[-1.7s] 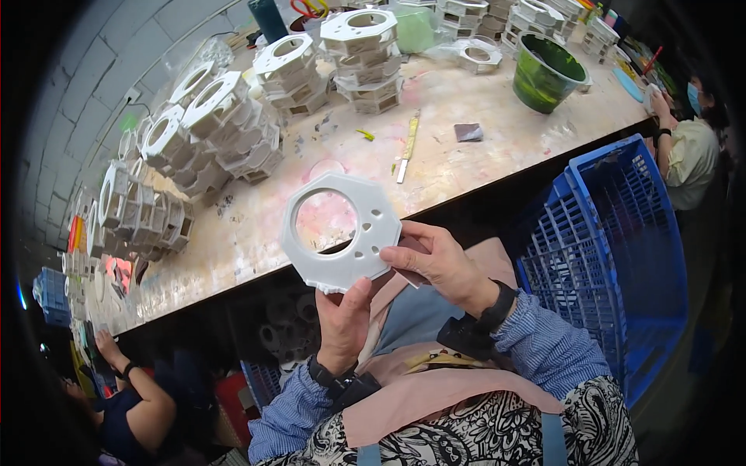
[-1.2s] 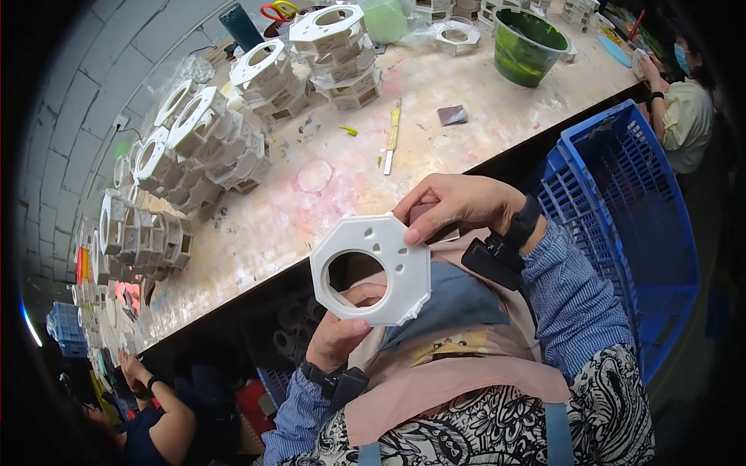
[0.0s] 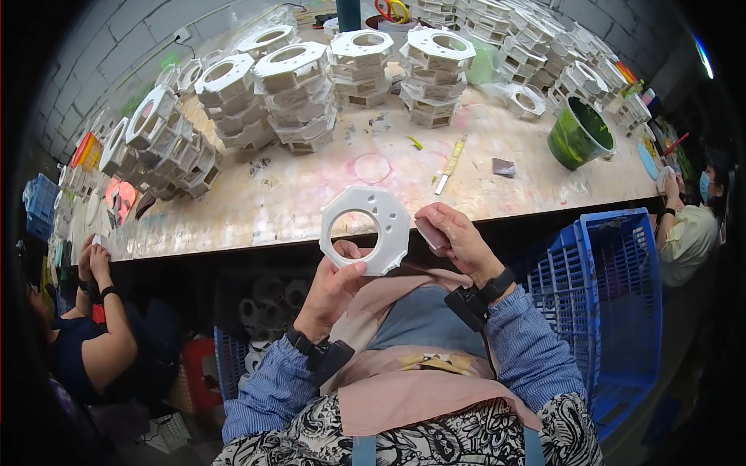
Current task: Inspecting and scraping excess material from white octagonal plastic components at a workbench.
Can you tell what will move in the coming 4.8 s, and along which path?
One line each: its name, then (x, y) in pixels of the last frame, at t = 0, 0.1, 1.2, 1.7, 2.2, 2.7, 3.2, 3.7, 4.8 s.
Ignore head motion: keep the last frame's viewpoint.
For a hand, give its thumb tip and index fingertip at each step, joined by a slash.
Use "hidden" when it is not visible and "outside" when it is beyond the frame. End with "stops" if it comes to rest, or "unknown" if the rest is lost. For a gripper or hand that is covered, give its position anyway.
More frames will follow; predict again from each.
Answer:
white octagonal plastic component: (365, 231) (364, 230) (366, 236) (367, 236) (367, 249) (367, 255) (372, 259) (364, 252) (401, 283)
left hand: (364, 265)/(360, 254) (365, 265)/(360, 256) (357, 258)/(371, 252) (359, 261)/(355, 261) (349, 252)/(354, 262) (327, 245)/(342, 264) (340, 244)/(355, 261) (332, 235)/(342, 255) (387, 288)/(376, 278)
right hand: (429, 208)/(416, 217) (430, 207)/(419, 218) (386, 220)/(393, 216) (393, 189)/(400, 182) (389, 210)/(395, 206) (393, 213)/(399, 211) (403, 223)/(409, 217) (407, 239)/(415, 232) (432, 224)/(438, 222)

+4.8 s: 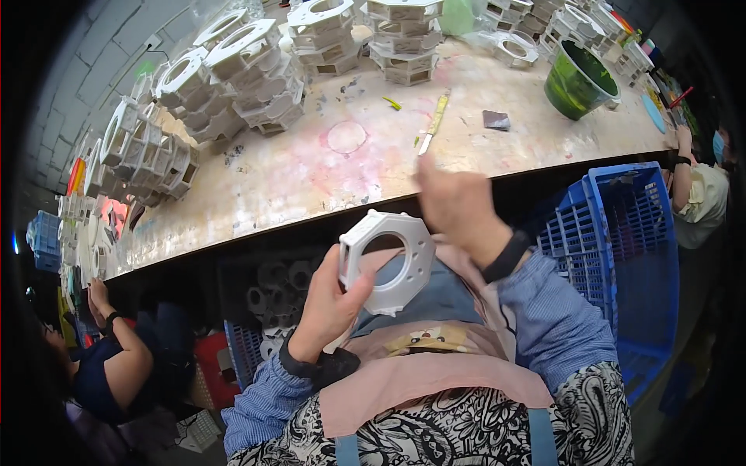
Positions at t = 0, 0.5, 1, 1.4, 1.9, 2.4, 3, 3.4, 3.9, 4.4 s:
white octagonal plastic component: (387, 261) (363, 234) (366, 237) (366, 236) (354, 250) (348, 240) (344, 249) (345, 246) (329, 250) (331, 240)
small brown sandpaper piece: hidden (442, 253) (440, 264) (442, 264) (430, 249) (364, 235) (395, 222) (417, 213) (380, 229) (374, 198)
left hand: (371, 269)/(360, 258) (336, 236)/(359, 232) (354, 255)/(345, 240) (366, 280)/(351, 238) (322, 230)/(335, 232) (311, 223)/(323, 229) (307, 229)/(320, 237) (302, 228)/(319, 236) (291, 234)/(306, 239) (290, 225)/(304, 229)
right hand: (415, 192)/(422, 189) (425, 233)/(409, 231) (413, 240)/(401, 245) (417, 240)/(402, 241) (411, 230)/(398, 227) (361, 234)/(376, 230) (362, 253)/(377, 246) (392, 202)/(401, 201) (363, 228)/(371, 220) (363, 198)/(364, 188)

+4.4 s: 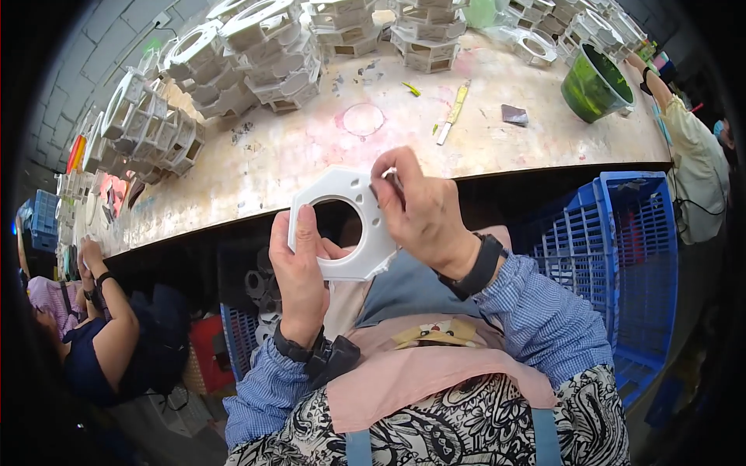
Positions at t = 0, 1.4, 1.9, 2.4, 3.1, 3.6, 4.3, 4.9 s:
white octagonal plastic component: (344, 225) (357, 209) (350, 215) (381, 216) (388, 221) (394, 229) (389, 226) (389, 226)
small brown sandpaper piece: (392, 183) hidden hidden hidden (489, 166) (479, 193) (463, 233) (457, 251)
left hand: (301, 207)/(315, 213) (313, 183)/(327, 208) (304, 195)/(322, 208) (346, 201)/(354, 207) (354, 199)/(364, 208) (361, 203)/(371, 216) (350, 206)/(366, 210) (394, 232)/(341, 191)
right hand: (380, 183)/(383, 172) (437, 215)/(440, 215) (437, 226)/(443, 221) (447, 177)/(453, 172) (480, 157)/(488, 156) (468, 173)/(475, 173) (450, 227)/(442, 225) (433, 236)/(426, 236)

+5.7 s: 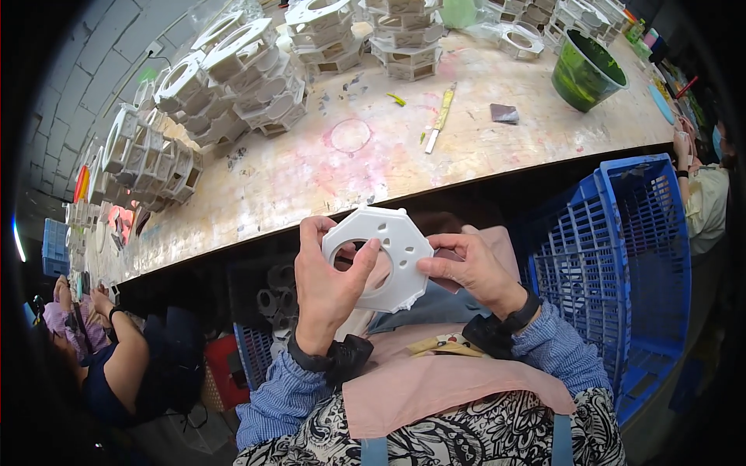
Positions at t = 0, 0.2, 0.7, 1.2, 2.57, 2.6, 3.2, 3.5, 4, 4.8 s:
white octagonal plastic component: (378, 257) (378, 258) (375, 263) (368, 222) (363, 209) (364, 211) (365, 212) (367, 212) (367, 202) (367, 210)
small brown sandpaper piece: (448, 268) (445, 270) (442, 272) (430, 235) hidden hidden hidden hidden hidden hidden
left hand: (376, 242)/(336, 225) (388, 244)/(347, 228) (361, 223)/(344, 236) (346, 238)/(366, 235) (338, 220)/(360, 226) (337, 221)/(359, 228) (342, 223)/(361, 231) (345, 223)/(363, 231) (344, 217)/(365, 212) (335, 223)/(359, 232)
right hand: (419, 262)/(416, 263) (418, 264)/(414, 267) (413, 266)/(410, 267) (406, 215)/(402, 222) (380, 166)/(375, 152) (382, 174)/(376, 160) (383, 178)/(374, 163) (388, 180)/(377, 165) (382, 146)/(378, 134) (408, 128)/(408, 120)

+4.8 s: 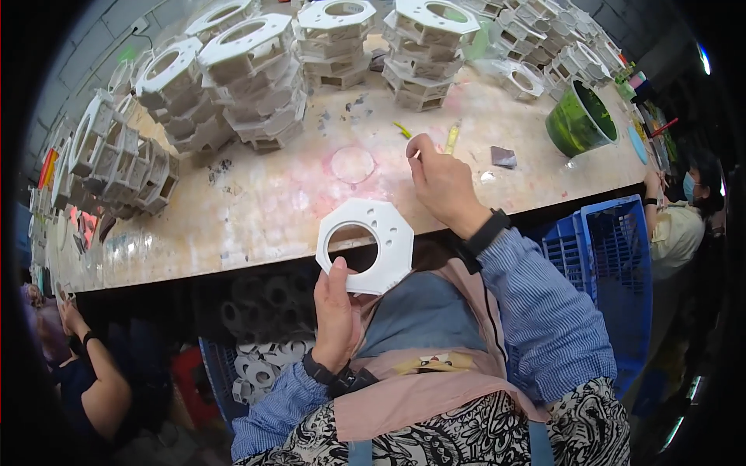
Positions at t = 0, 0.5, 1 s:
right hand: (411, 162)/(412, 153) (374, 213)/(375, 200) (423, 234)/(385, 208)

